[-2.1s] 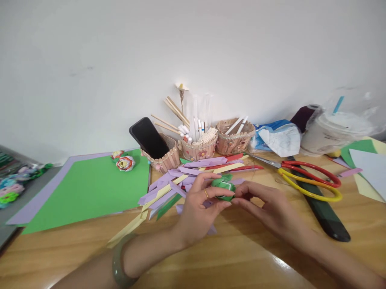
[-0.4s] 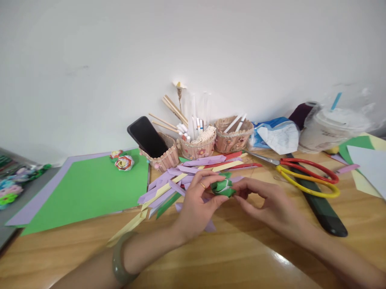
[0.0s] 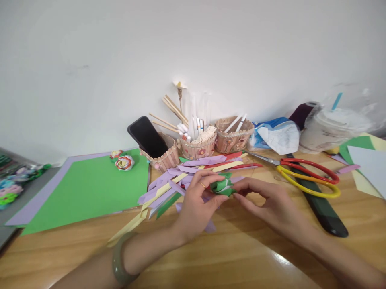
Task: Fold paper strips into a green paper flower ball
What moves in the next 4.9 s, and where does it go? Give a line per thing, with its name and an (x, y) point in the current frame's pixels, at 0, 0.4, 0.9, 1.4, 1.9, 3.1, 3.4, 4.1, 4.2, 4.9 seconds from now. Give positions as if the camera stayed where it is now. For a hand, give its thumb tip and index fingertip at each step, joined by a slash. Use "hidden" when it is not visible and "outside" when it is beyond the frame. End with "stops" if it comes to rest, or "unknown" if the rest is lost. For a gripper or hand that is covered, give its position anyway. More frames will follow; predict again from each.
green paper flower ball: (223, 186) (223, 190) (224, 190) (226, 193) (227, 194) (223, 185) (221, 184) (226, 189) (230, 187) (226, 185)
left hand: (226, 195)/(227, 180) (229, 200)/(230, 184) (229, 199)/(229, 184) (227, 202)/(228, 189) (224, 202)/(226, 189) (232, 199)/(219, 177) (229, 194)/(216, 177) (231, 203)/(224, 181) (223, 199)/(219, 168) (230, 196)/(219, 173)
right hand: (236, 194)/(230, 195) (230, 194)/(235, 202) (231, 196)/(237, 202) (232, 201)/(238, 203) (231, 203)/(234, 204) (242, 194)/(237, 195) (242, 213)/(231, 208) (230, 199)/(232, 173) (234, 196)/(233, 174) (239, 197)/(237, 184)

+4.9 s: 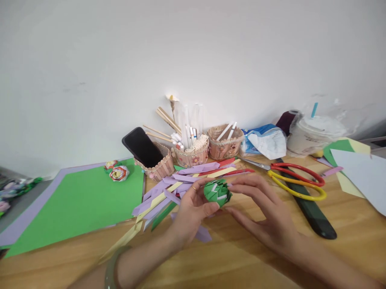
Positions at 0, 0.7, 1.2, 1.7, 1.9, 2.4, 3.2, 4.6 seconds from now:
left hand: (221, 203)/(212, 181) (226, 210)/(214, 184) (226, 207)/(212, 184) (222, 202)/(211, 182) stops
right hand: (230, 203)/(227, 191) (228, 201)/(226, 199) (229, 205)/(229, 207) (228, 204)/(223, 208) (231, 202)/(223, 206) (232, 199)/(225, 201) (226, 205)/(227, 213) (226, 205)/(223, 214)

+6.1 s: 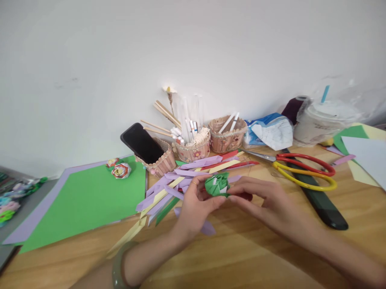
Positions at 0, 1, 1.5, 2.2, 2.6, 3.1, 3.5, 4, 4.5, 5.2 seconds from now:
left hand: (227, 196)/(212, 178) (231, 202)/(213, 180) (231, 200)/(218, 178) (222, 192)/(215, 175) (226, 196)/(216, 177) (217, 189)/(220, 176) (222, 195)/(218, 172) (224, 196)/(216, 170) (226, 198)/(218, 173) (226, 195)/(219, 173)
right hand: (231, 196)/(226, 200) (233, 197)/(232, 205) (231, 199)/(234, 206) (252, 214)/(226, 203) (241, 203)/(230, 197) (246, 195)/(243, 189) (243, 200)/(239, 190) (236, 196)/(229, 186) (233, 194)/(233, 198) (239, 191)/(233, 200)

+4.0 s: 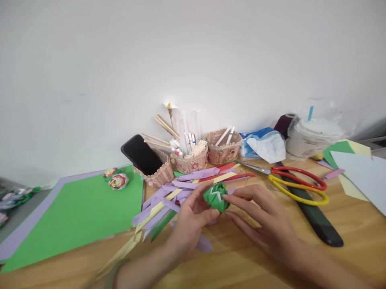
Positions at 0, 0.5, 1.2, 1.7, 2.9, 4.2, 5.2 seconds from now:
green paper flower ball: (217, 197) (217, 199) (219, 199) (218, 199) (215, 202) (216, 204) (220, 210)
left hand: (220, 210)/(212, 183) (222, 212)/(215, 186) (222, 210)/(215, 185) (227, 216)/(216, 188) (226, 217)/(215, 192) (229, 220)/(216, 196) (234, 225)/(217, 199)
right hand: (232, 210)/(225, 200) (229, 208)/(229, 212) (235, 206)/(229, 215) (234, 208)/(226, 209) (231, 208)/(226, 215) (227, 215)/(231, 220) (226, 222)/(234, 225)

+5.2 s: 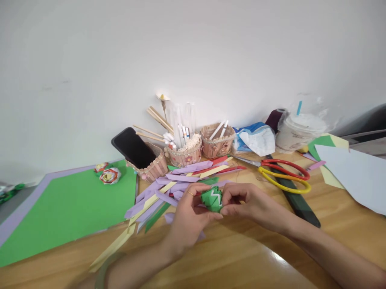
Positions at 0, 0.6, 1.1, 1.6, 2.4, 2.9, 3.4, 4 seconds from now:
green paper flower ball: (212, 199) (211, 198) (210, 193) (208, 192) (209, 195) (211, 193) (210, 193) (208, 186)
left hand: (225, 213)/(210, 190) (224, 213)/(210, 189) (217, 205)/(208, 184) (215, 204)/(206, 186) (218, 205)/(205, 188) (219, 207)/(210, 185) (217, 203)/(209, 186) (206, 191)/(204, 178)
right hand: (217, 210)/(226, 213) (218, 209)/(226, 214) (218, 203)/(223, 207) (220, 199)/(216, 204) (216, 206)/(220, 207) (217, 206)/(222, 209) (218, 204)/(224, 209) (232, 213)/(208, 202)

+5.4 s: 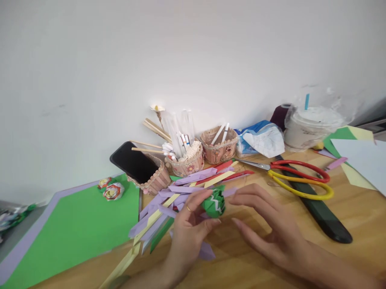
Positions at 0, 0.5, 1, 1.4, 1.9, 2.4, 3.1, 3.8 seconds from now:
left hand: (221, 221)/(211, 193) (218, 222)/(213, 193) (215, 217)/(214, 195) (215, 217)/(215, 196) (217, 216)/(216, 197) (213, 212)/(209, 195) (220, 221)/(216, 201) (217, 217)/(215, 199)
right hand: (237, 215)/(228, 203) (227, 216)/(222, 210) (222, 214)/(228, 219) (223, 220)/(229, 225) (228, 214)/(225, 221) (225, 210)/(216, 212) (221, 218)/(230, 225) (222, 216)/(229, 224)

